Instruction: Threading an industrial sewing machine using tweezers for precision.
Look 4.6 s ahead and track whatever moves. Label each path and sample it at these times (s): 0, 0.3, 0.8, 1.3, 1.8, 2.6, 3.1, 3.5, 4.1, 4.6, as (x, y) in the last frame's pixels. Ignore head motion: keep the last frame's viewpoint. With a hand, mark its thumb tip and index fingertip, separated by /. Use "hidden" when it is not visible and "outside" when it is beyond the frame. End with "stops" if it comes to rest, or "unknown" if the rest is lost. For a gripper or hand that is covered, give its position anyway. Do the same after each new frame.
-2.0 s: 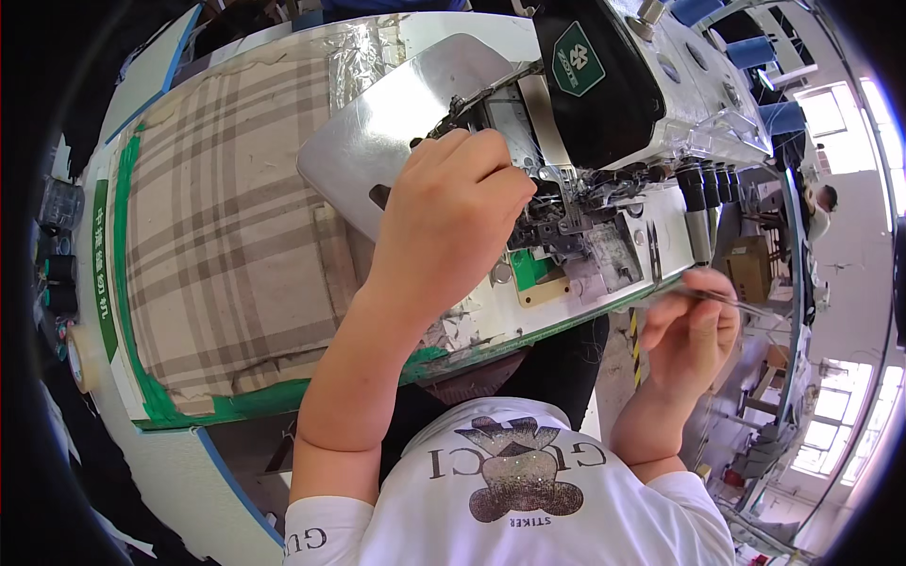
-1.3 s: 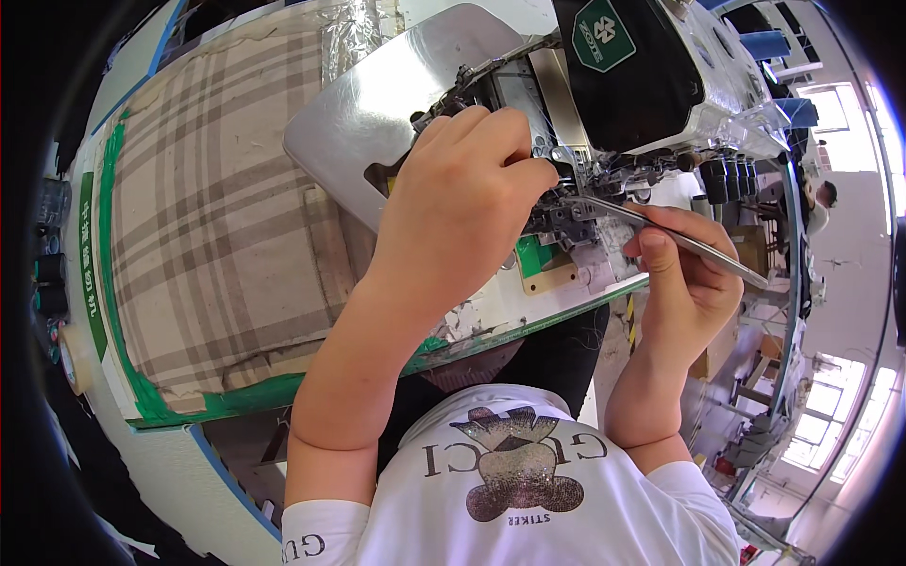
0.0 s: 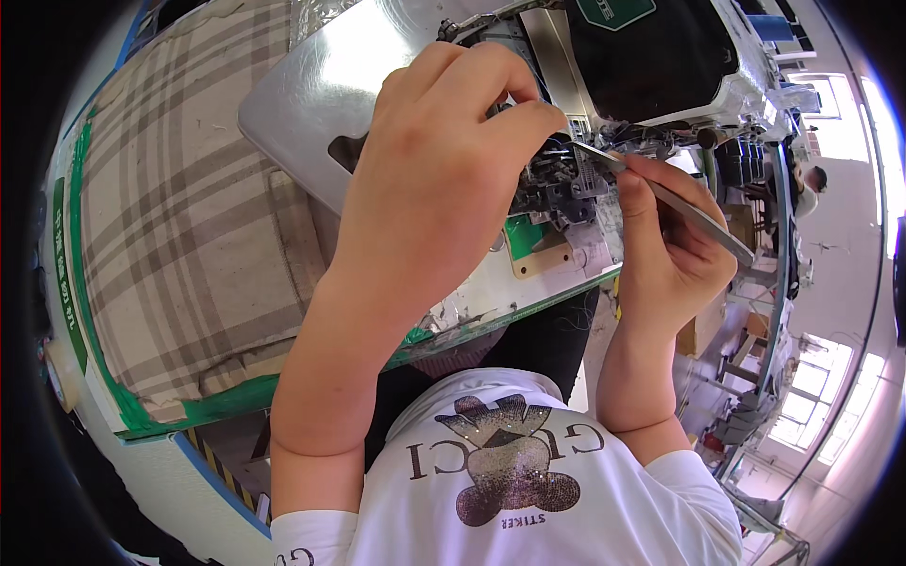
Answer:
metal tweezers: (665, 195) (667, 194) (668, 189) (671, 188) (679, 199) (709, 261) (690, 275) (701, 276) (718, 291) (741, 250)
thin blue thread: (565, 136) (568, 137) (566, 137) (568, 137) (569, 137) (581, 155) (591, 196) (607, 209) (596, 176) (557, 153)
right hand: (629, 175)/(636, 158) (627, 174)/(633, 158) (625, 170)/(634, 155) (627, 171)/(633, 157) (632, 176)/(641, 162) (673, 236)/(686, 218) (663, 255)/(678, 247) (683, 270)/(697, 262) (707, 301)/(725, 285) (743, 245)/(737, 230)

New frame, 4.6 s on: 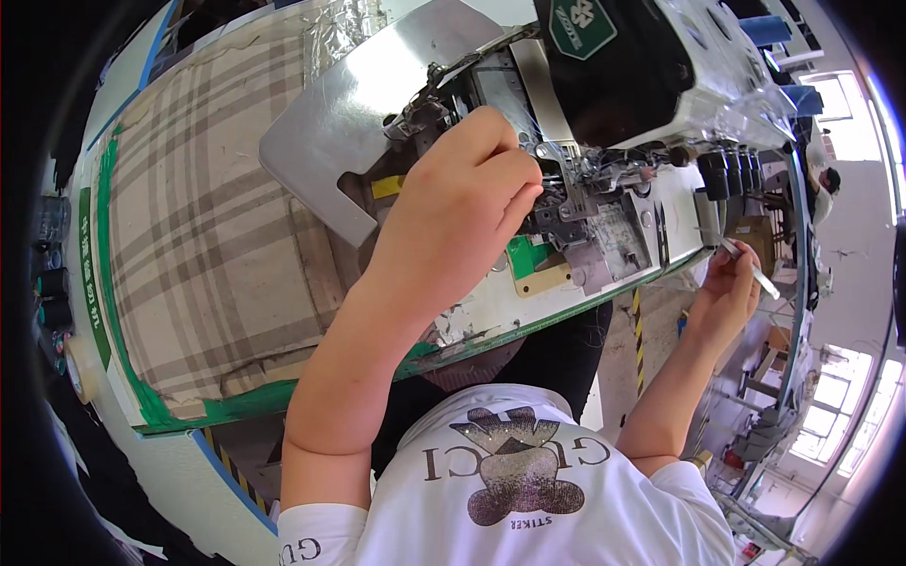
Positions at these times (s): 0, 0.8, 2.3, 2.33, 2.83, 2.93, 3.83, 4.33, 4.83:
metal tweezers: (746, 263) hidden hidden hidden hidden hidden (767, 285) (653, 278) (644, 288)
thin blue thread: (546, 178) hidden hidden hidden (545, 145) (546, 144) (564, 129) (578, 118) (575, 108)
left hand: (530, 188)/(528, 182) (536, 196)/(518, 197) (535, 194)/(515, 195) (534, 193)/(515, 194) (533, 209)/(524, 208) (538, 198)/(522, 197) (531, 187)/(531, 174) (554, 129)/(549, 132) (552, 122)/(556, 129)
right hand: (747, 258)/(741, 243) (771, 124)/(764, 116) (754, 105)/(744, 97) (752, 105)/(742, 98) (738, 109)/(728, 101) (739, 108)/(728, 100) (790, 288)/(774, 260) (628, 253)/(628, 229) (610, 238)/(588, 218)

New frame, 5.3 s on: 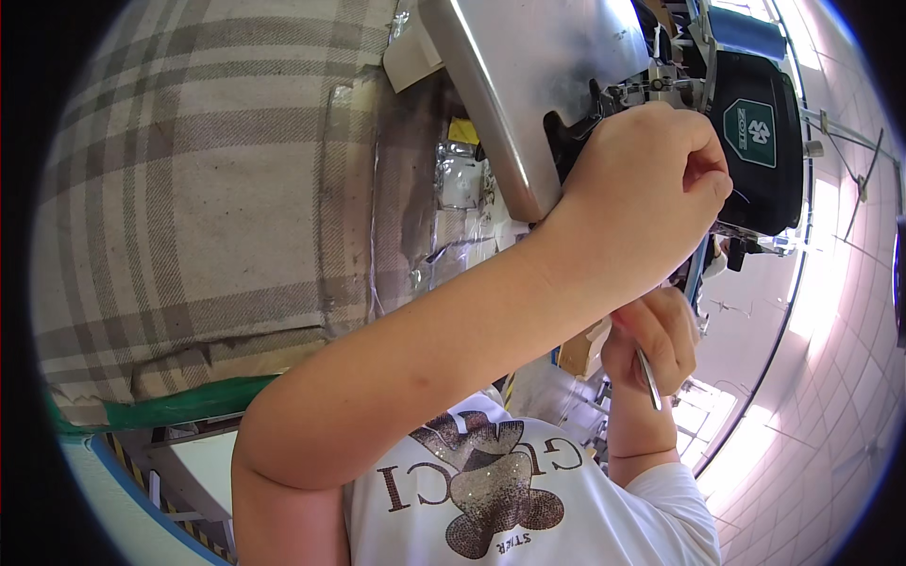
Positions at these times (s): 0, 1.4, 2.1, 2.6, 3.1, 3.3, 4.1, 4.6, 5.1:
metal tweezers: (644, 365) (668, 349) (662, 326) (664, 328) (670, 301) (664, 307) (673, 290) (674, 272) (659, 261)
left hand: (718, 188)/(709, 190) (715, 188)/(703, 187) (717, 190)/(705, 187) (713, 187)/(704, 186) (711, 188)/(700, 183) (719, 183)/(704, 177) (717, 184)/(705, 174) (727, 181)/(712, 170) (729, 188)/(714, 177)
right hand: (619, 297)/(626, 288) (649, 283)/(659, 269) (651, 279)/(657, 262) (652, 275)/(658, 263) (659, 271)/(664, 257) (651, 264)/(658, 250) (659, 270)/(668, 259) (651, 252)/(655, 238) (644, 243)/(648, 229)

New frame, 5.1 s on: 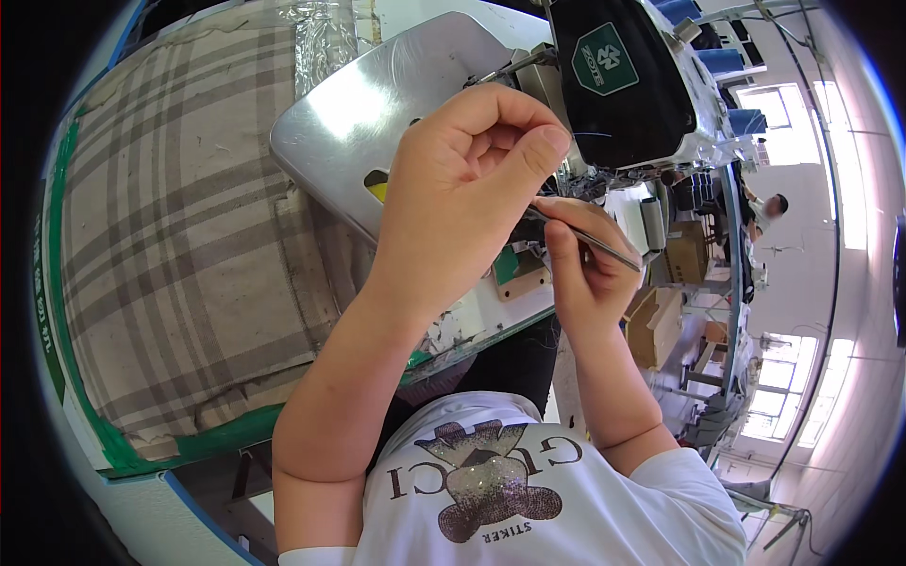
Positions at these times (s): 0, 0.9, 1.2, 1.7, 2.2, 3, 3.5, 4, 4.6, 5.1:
metal tweezers: (583, 236) (593, 226) (599, 252) (577, 265) (594, 223) (612, 215) (587, 290) (558, 319) (519, 326) (573, 268)
thin blue thread: (586, 134) (590, 141) (589, 140) (589, 139) (590, 138) (594, 136) (599, 137) (595, 136) (567, 119) (531, 157)
right hand: (562, 225)/(558, 210) (564, 215)/(559, 201) (570, 233)/(570, 217) (554, 257)/(542, 242) (568, 211)/(563, 201) (567, 211)/(558, 199) (565, 286)/(552, 263) (547, 302)/(544, 293) (512, 296)/(505, 278) (545, 247)/(547, 231)

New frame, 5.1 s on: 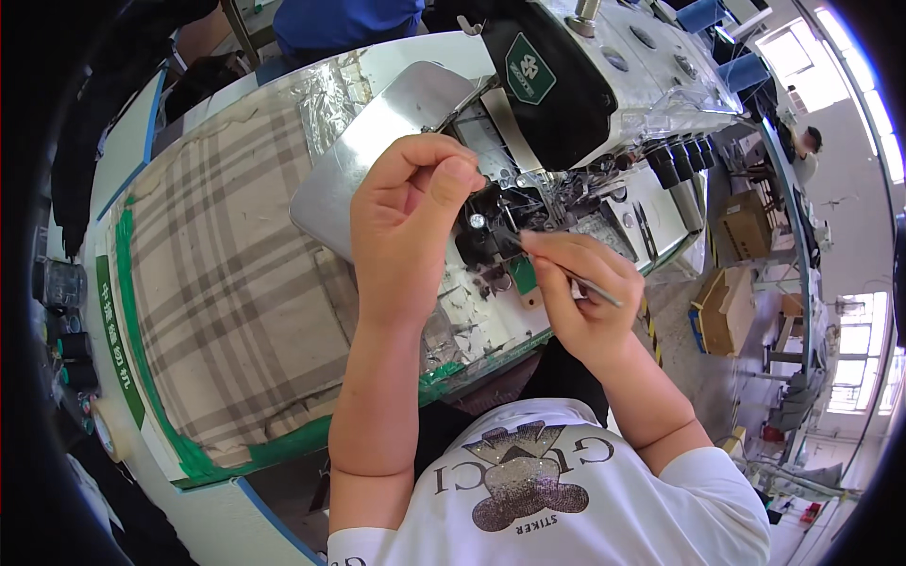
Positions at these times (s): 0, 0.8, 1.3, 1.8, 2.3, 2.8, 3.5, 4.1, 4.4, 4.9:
metal tweezers: (563, 270) (575, 253) (594, 214) (569, 227) (592, 217) (594, 219) (604, 201) (588, 225) (603, 230) (595, 210)
thin blue thread: (488, 181) (407, 171) (293, 155) (309, 149) (330, 142) (341, 144) (365, 132) (369, 137) stops
left hand: (462, 159)/(465, 155) (302, 206)/(311, 180) (283, 199)/(293, 174) (293, 188)/(314, 161) (316, 185)/(339, 152) (325, 188)/(345, 146) (343, 176)/(368, 133) (342, 179)/(378, 140) unknown
right hand: (535, 255)/(529, 241) (558, 241)/(549, 225) (563, 215)/(556, 203) (551, 219)/(546, 207) (555, 211)/(553, 200) (570, 215)/(570, 206) (576, 199)/(577, 198) (564, 224)/(561, 217) (572, 222)/(571, 214) (565, 213)/(560, 205)

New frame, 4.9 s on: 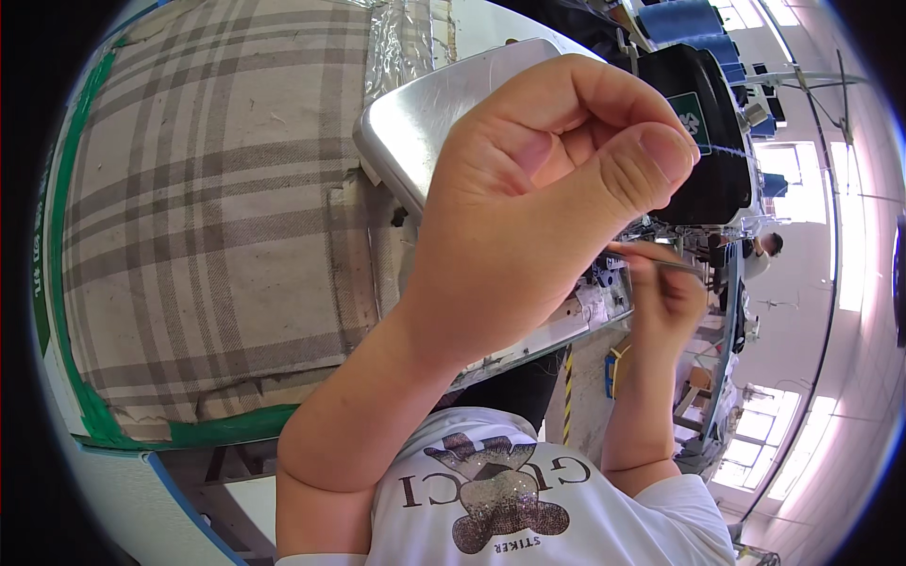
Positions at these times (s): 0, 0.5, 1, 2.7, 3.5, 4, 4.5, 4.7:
metal tweezers: (651, 260) (638, 262) (637, 254) (523, 334) (526, 299) (499, 307) (519, 329) (533, 334)
left hand: (663, 154)/(671, 139) (657, 145)/(667, 145) (649, 154)/(659, 155) (562, 302)/(559, 284) (421, 324)/(401, 317) (427, 327)/(403, 316) (425, 314)/(409, 315) (423, 313)/(410, 314)
right hand: (623, 252)/(620, 242) (619, 253)/(614, 241) (622, 249)/(619, 236) (531, 354)/(541, 339) (511, 335)/(521, 319) (494, 353)/(496, 343) (512, 364)/(517, 355) (516, 377)/(524, 371)

